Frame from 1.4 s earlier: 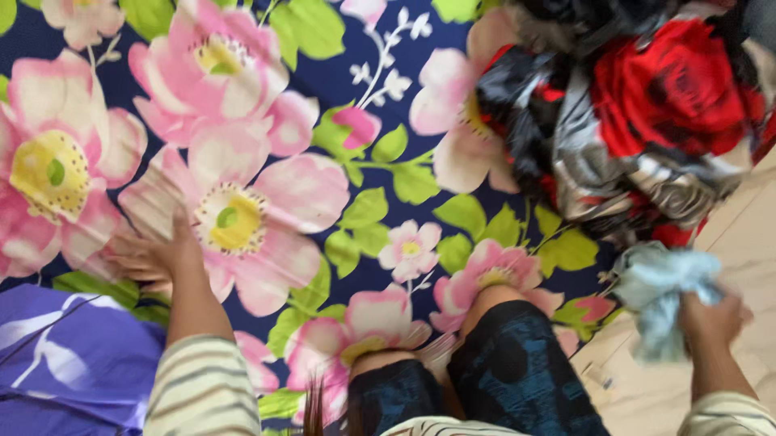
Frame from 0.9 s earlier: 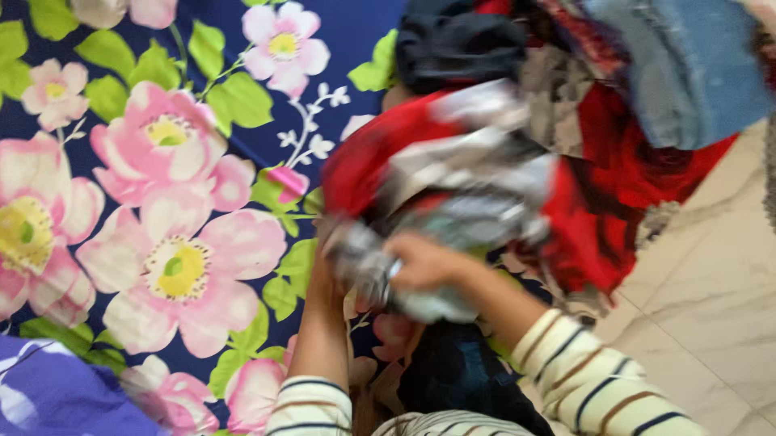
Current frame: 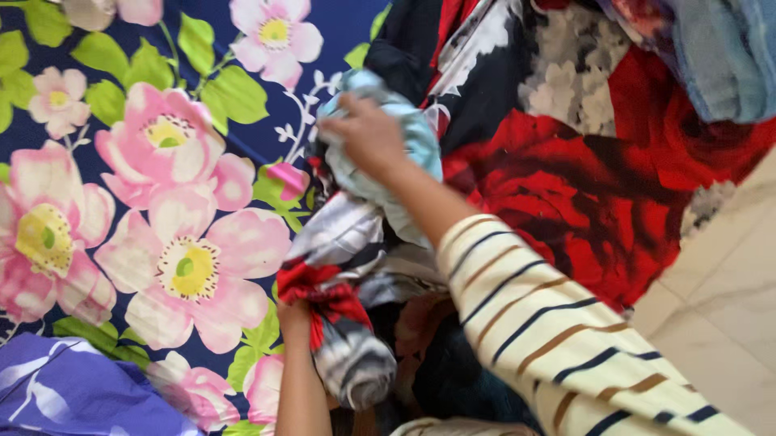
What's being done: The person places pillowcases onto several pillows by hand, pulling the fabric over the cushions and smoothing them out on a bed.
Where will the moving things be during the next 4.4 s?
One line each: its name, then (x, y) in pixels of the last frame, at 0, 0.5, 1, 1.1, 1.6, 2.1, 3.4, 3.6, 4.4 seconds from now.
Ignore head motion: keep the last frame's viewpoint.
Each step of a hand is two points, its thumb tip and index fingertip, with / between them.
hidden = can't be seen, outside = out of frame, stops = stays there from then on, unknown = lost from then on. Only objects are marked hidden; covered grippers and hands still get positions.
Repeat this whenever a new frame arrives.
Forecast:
light blue cloth: (390, 151) (583, 224) (582, 85) (454, 139) (718, 200) (212, 144) (468, 130) (432, 91) (591, 317)
red and black rose-print sheet: (497, 200) (500, 151) (589, 191) (584, 146) (590, 149) stops
left hand: (308, 283)/(310, 281) (370, 160)/(334, 124) (362, 160)/(341, 135) (333, 186)/(299, 164) (265, 192)/(193, 186) (270, 184)/(190, 190) (290, 196)/(214, 197) (284, 191)/(205, 193) (269, 181)/(215, 183)
right hand: (347, 131)/(326, 125) (621, 242)/(628, 223) (402, 119)/(383, 77) (395, 132)/(373, 94) (578, 232)/(589, 201) (214, 240)/(163, 223) (435, 154)/(452, 125) (394, 136)/(398, 98) (579, 300)/(611, 292)

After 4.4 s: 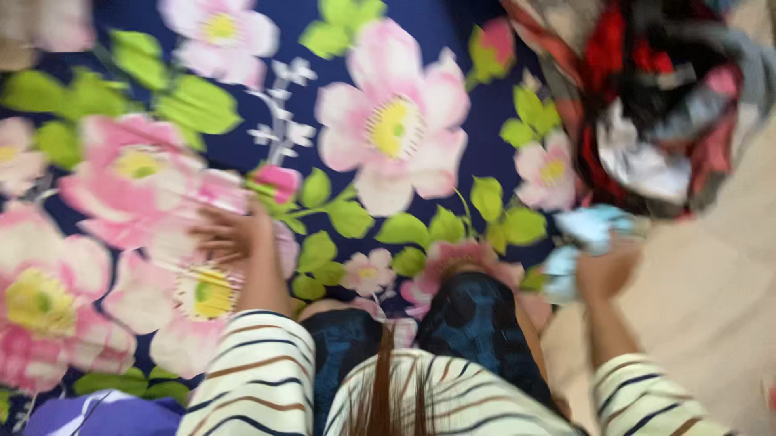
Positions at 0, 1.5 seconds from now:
light blue cloth: (584, 242) outside
left hand: (252, 194)/(197, 210) (311, 75)/(227, 40)
right hand: (570, 230)/(597, 215) outside

